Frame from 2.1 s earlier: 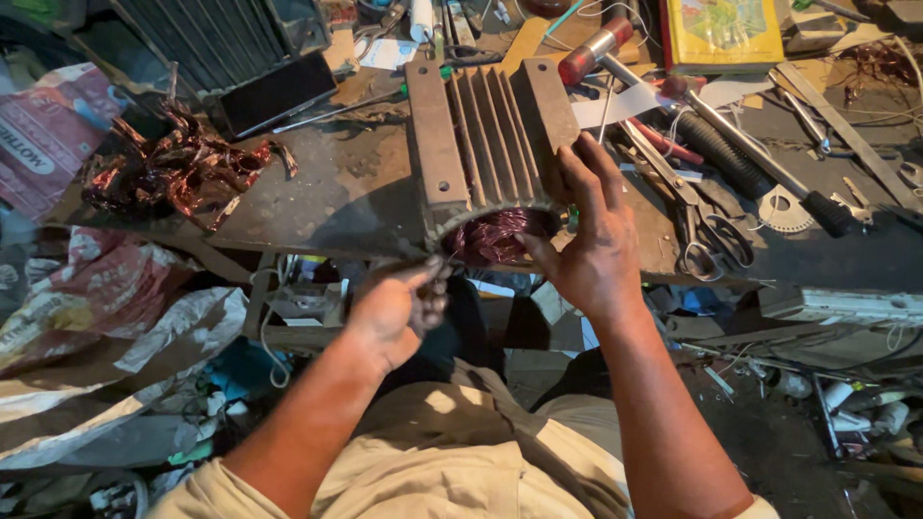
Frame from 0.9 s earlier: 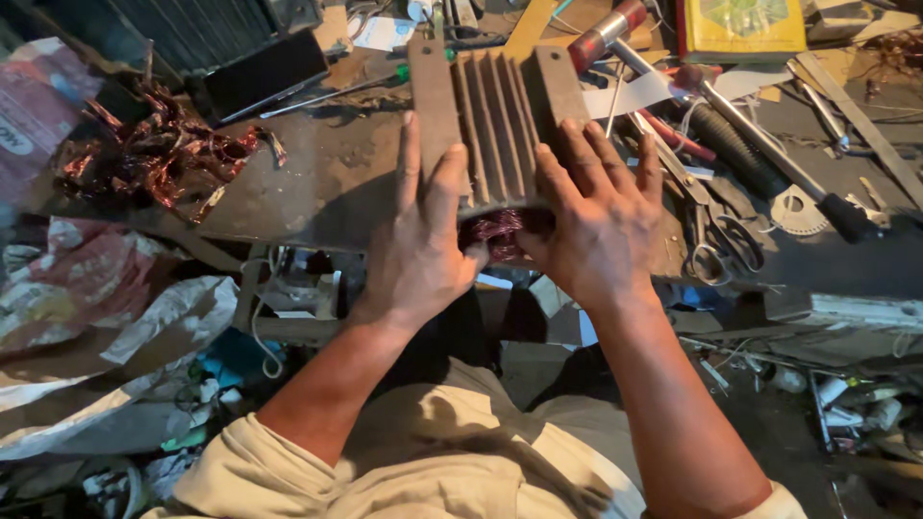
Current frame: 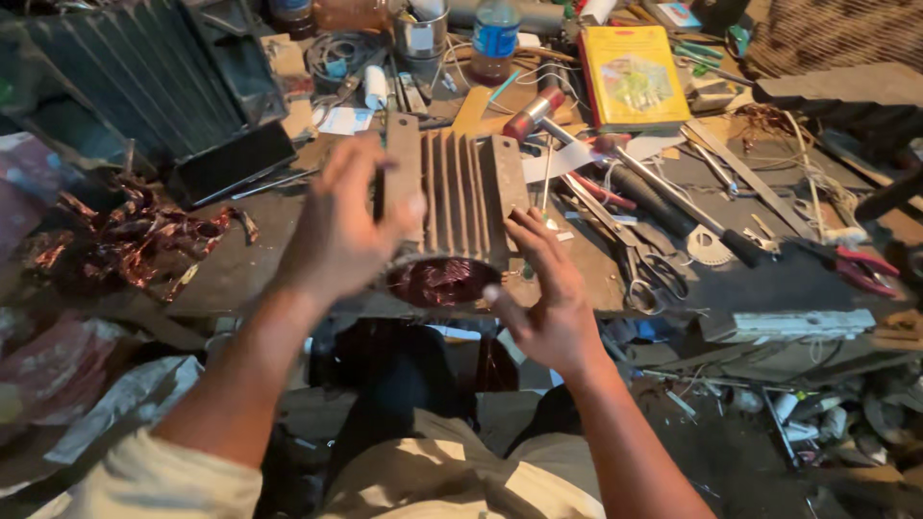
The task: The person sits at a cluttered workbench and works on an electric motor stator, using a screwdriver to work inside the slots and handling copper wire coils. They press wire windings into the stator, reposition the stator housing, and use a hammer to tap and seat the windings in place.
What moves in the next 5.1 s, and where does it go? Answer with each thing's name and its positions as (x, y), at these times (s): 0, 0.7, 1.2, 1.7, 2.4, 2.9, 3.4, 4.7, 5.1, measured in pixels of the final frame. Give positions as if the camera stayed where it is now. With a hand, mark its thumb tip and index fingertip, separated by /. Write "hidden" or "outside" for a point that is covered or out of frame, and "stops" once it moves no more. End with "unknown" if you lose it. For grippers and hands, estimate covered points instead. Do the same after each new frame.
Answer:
finned motor stator with copper windings: (448, 213) (423, 213) (439, 211) (454, 215) (464, 217) (453, 217) (454, 218) (442, 215) (440, 215)
small green-handled screwdriver: (544, 198) (560, 210) (550, 209) stops
left hand: (416, 208)/(397, 161) (391, 172)/(392, 121) (407, 160)/(411, 115) (434, 159)/(432, 126) (469, 172)/(458, 126) (464, 173)/(452, 126) (463, 177)/(451, 134) (466, 194)/(442, 143) (468, 194)/(440, 143)
right hand: (494, 288)/(512, 227) (543, 246)/(561, 223) (534, 282)/(535, 274) (488, 310)/(522, 285) (474, 287)/(509, 251) (471, 279)/(528, 241) (477, 276)/(525, 239) (420, 351)/(436, 294) (410, 352)/(430, 303)

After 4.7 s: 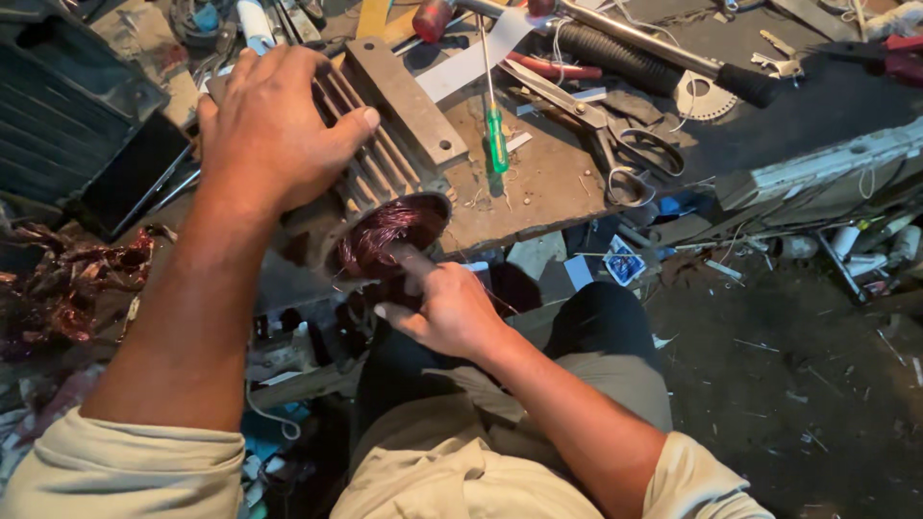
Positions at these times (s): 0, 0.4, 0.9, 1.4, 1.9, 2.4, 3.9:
finned motor stator with copper windings: (353, 156) (354, 157) (353, 158) (359, 153) (371, 151) (366, 156) (361, 156)
red-faced mallet with steel shaft and short black grip: (646, 42) (646, 42) (646, 42) (646, 42) outside (558, 260) (458, 313)
left hand: (369, 121)/(319, 65) (373, 120)/(320, 65) (378, 113)/(320, 55) (385, 109)/(326, 47) (385, 102)/(331, 48) (385, 105)/(323, 42) (379, 111)/(324, 49)
right hand: (386, 313)/(385, 247) (378, 316)/(383, 258) (418, 309)/(413, 298) (580, 103)/(589, 88) (672, 25)/(690, 20) (551, 315)/(536, 294) (490, 332)/(490, 312)

